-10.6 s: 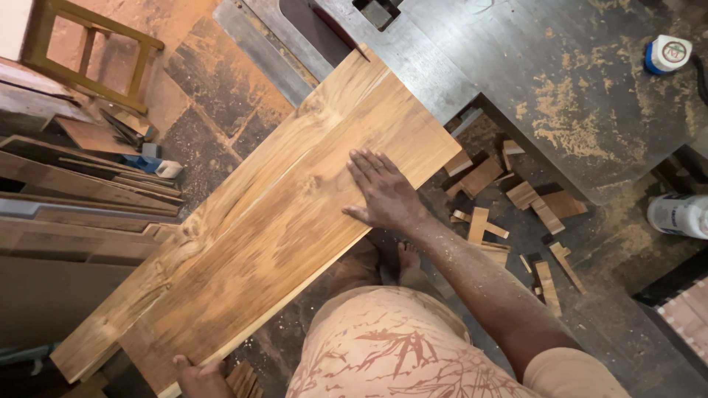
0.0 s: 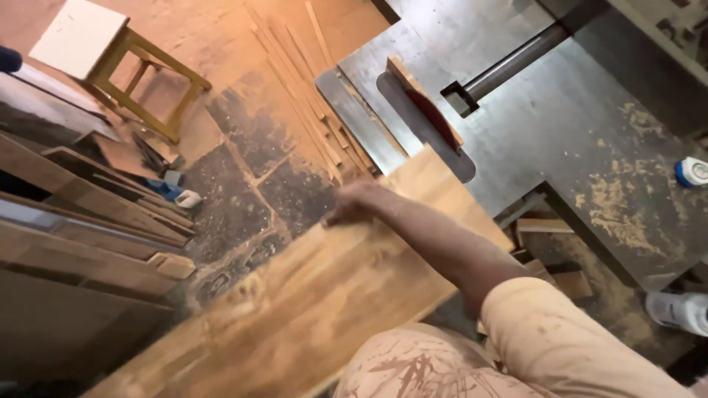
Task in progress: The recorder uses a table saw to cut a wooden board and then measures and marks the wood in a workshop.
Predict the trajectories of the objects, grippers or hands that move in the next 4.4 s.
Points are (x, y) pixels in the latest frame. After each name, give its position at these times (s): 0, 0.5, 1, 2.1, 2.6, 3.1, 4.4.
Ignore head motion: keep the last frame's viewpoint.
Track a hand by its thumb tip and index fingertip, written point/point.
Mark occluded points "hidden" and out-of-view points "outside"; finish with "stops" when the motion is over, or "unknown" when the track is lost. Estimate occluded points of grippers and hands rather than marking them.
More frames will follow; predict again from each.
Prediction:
wide wooden board with stepped end: (315, 293) (281, 335) (274, 310) (482, 286) (463, 274) (418, 276) (436, 284)
right hand: (326, 230)/(347, 215) (402, 290)/(434, 250) (481, 318)/(457, 290) (556, 322)/(523, 311) (572, 317)/(526, 304) (691, 289)/(667, 290) (265, 352)/(260, 343)

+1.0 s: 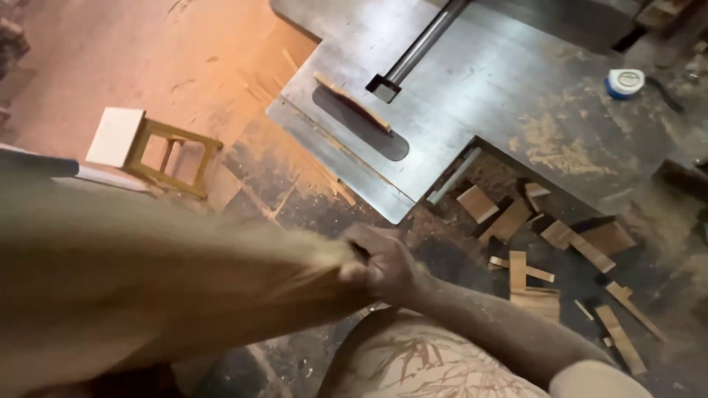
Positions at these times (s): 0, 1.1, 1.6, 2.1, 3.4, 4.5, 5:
wide wooden board with stepped end: (166, 282) (437, 253) (433, 249) (411, 264) (389, 261) (416, 263) (414, 269)
blue and white tape measure: (624, 83) (624, 83) (624, 83) (624, 83) hidden (620, 187) (616, 177)
right hand: (351, 265)/(361, 253) (524, 273)/(500, 272) (540, 265)/(503, 265) (630, 205)/(612, 212) (260, 351)/(254, 343) (623, 199)/(601, 193) (605, 186)/(591, 178)

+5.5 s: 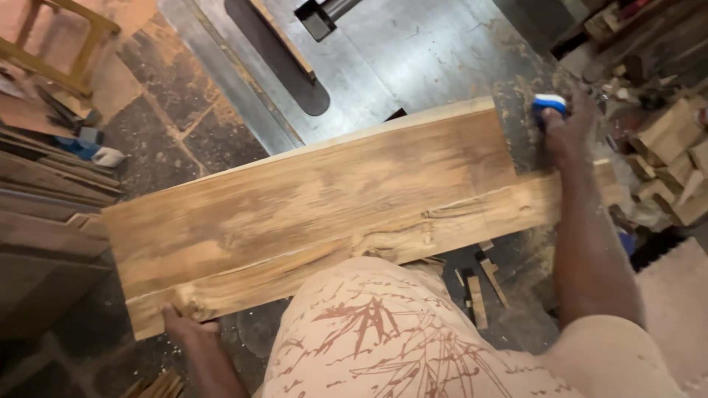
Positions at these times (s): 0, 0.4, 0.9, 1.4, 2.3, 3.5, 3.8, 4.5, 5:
wide wooden board with stepped end: (326, 216) (316, 219) (255, 239) (254, 242) (253, 219) (251, 213) (249, 211) (246, 210) (239, 209)
blue and white tape measure: (550, 106) (538, 80) stops
left hand: (164, 304)/(177, 290) (152, 317)/(171, 303) (104, 387)/(132, 377) outside/(152, 394) (116, 355)/(137, 342) (113, 348)/(137, 335) (109, 352)/(128, 332) (106, 340)/(131, 333) (111, 339)/(132, 331)
right hand: (550, 112)/(567, 87) (571, 174)/(592, 170) (485, 174)/(510, 156) (353, 209)/(356, 186) (349, 183)/(352, 162) (304, 211)/(298, 190) (304, 209)/(296, 189) (301, 203)/(292, 182) (295, 195)/(287, 178)

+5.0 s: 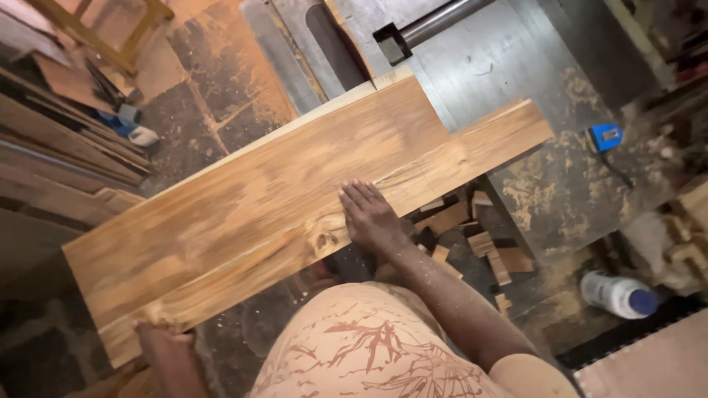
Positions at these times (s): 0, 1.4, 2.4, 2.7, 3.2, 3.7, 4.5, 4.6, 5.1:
wide wooden board with stepped end: (282, 212) (266, 204) (262, 192) (263, 189) (262, 183) (261, 178) (259, 172) stops
left hand: (135, 320)/(154, 315) (132, 301)/(147, 302) (127, 292)/(142, 291) (127, 289)/(141, 286) (124, 284)/(143, 283) (123, 281)/(141, 280) (119, 273)/(135, 272) (118, 272)/(138, 274) (117, 268)/(136, 267)
right hand: (348, 210)/(343, 192) (340, 196)/(336, 176) (333, 185)/(329, 165) (332, 182)/(328, 162) (329, 176)/(326, 156) (326, 172)/(322, 153) (322, 165)/(319, 146) stops

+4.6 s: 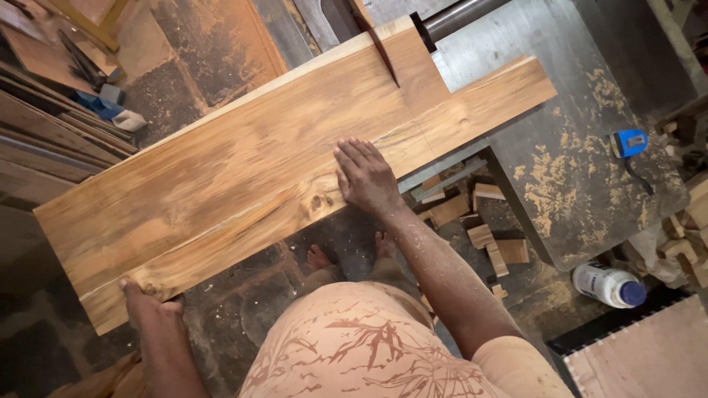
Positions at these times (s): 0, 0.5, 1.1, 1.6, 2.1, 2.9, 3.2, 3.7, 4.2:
wide wooden board with stepped end: (269, 172) (268, 168) (267, 163) (265, 157) (265, 152) (263, 145) (261, 140) (262, 136) (270, 128)
left hand: (120, 279)/(140, 279) (118, 274)/(137, 272) (116, 272)/(134, 269) (115, 268)/(134, 256) (111, 263)/(132, 253) (108, 252)/(129, 245) (106, 249)/(126, 242) (107, 246)/(124, 240) (107, 239)/(123, 233)
right hand: (341, 169)/(337, 149) (338, 165)/(336, 144) (336, 159)/(333, 140) (333, 155)/(331, 135) (330, 149)/(329, 130) (327, 139)/(325, 120) (325, 135)/(322, 115) (322, 131)/(320, 111) (324, 130)/(324, 108)

